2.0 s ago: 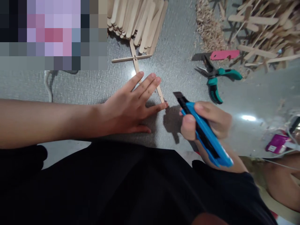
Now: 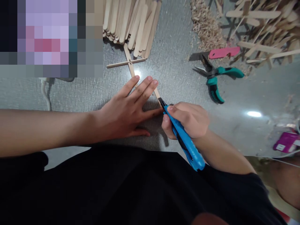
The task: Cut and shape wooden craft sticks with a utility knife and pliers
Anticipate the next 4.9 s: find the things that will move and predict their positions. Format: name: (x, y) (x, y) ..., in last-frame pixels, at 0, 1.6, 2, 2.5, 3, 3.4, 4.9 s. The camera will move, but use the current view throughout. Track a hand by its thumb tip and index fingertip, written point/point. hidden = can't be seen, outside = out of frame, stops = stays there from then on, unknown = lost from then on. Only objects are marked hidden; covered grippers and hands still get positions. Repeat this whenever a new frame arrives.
blue utility knife: (181, 136) (222, 108) hidden (214, 119) (215, 115) (214, 113) (195, 129)
right hand: (166, 115)/(163, 115) (190, 98)/(200, 93) unknown

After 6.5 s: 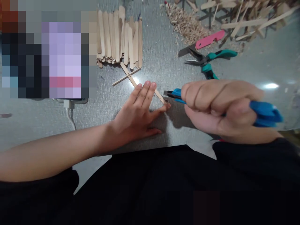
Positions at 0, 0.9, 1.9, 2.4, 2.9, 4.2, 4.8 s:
blue utility knife: hidden (207, 111) (194, 105) (186, 106) (179, 107) (176, 112) (175, 111)
wooden craft stick: (157, 94) (158, 94) (158, 98) (159, 101) (158, 101) (157, 106) (157, 106)
left hand: (158, 128)/(168, 98) (157, 129)/(168, 98) (156, 126)/(167, 107) (157, 129)/(167, 111) (151, 129)/(158, 109) (153, 126)/(154, 101) (154, 125)/(155, 102)

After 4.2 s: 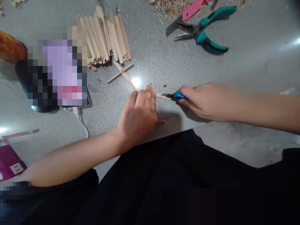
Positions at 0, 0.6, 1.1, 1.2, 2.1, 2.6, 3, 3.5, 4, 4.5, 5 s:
left hand: (159, 116)/(154, 91) (159, 115)/(155, 91) (156, 111)/(158, 91) (155, 111)/(158, 91) (156, 113)/(155, 92) (157, 114)/(155, 92) (157, 114)/(155, 92) (158, 114)/(155, 91) (158, 113)/(157, 93) (159, 114)/(155, 94) (156, 103)/(158, 98)

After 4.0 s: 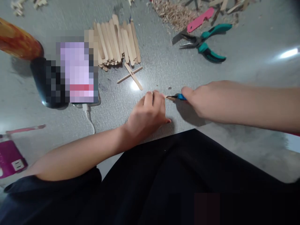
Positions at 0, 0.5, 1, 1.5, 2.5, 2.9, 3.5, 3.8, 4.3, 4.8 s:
left hand: (161, 114)/(161, 95) (163, 114)/(160, 95) (161, 103)/(163, 99) (161, 102)/(163, 99) (164, 102)/(162, 103) (165, 102)/(162, 102) (166, 102)/(159, 105) (165, 103)/(159, 105) (167, 100)/(161, 102) (166, 102)/(161, 106)

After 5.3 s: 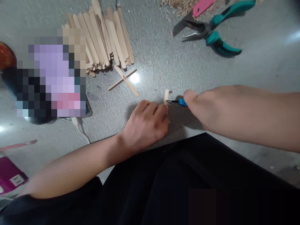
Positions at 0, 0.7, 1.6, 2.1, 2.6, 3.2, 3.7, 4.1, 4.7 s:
left hand: (165, 110)/(162, 115) (164, 110)/(161, 108) (163, 111)/(159, 112) (162, 110)/(159, 111) (161, 110)/(159, 112) (160, 111)/(161, 115) (159, 110)/(158, 115) (167, 110)/(159, 110) (167, 112)/(160, 109)

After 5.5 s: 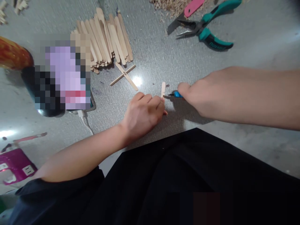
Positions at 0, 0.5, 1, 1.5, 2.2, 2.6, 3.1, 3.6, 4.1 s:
blue utility knife: (177, 94) (179, 91) (183, 86) (187, 80) (178, 56) (196, 51) stops
wooden craft stick: (163, 96) (163, 96) (162, 96) (154, 98) (163, 108) (153, 86) (153, 82) (146, 76) (138, 71)
teal-handled needle-nose pliers: (205, 28) (205, 28) (205, 28) (205, 28) (205, 28) (205, 28) (204, 29) outside (178, 72)
left hand: (166, 104)/(159, 103) (162, 104)/(160, 106) (163, 106)/(159, 103) (155, 99)/(145, 96) (159, 106)/(157, 109) (153, 88)/(151, 89) (159, 87)/(147, 89) (154, 82)/(148, 87) (141, 76)/(142, 84)

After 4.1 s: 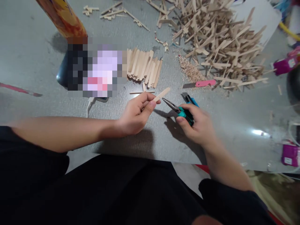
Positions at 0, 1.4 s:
left hand: (160, 101)/(155, 106) (167, 107)/(158, 112)
right hand: (174, 117)/(176, 111) (168, 124)/(172, 118)

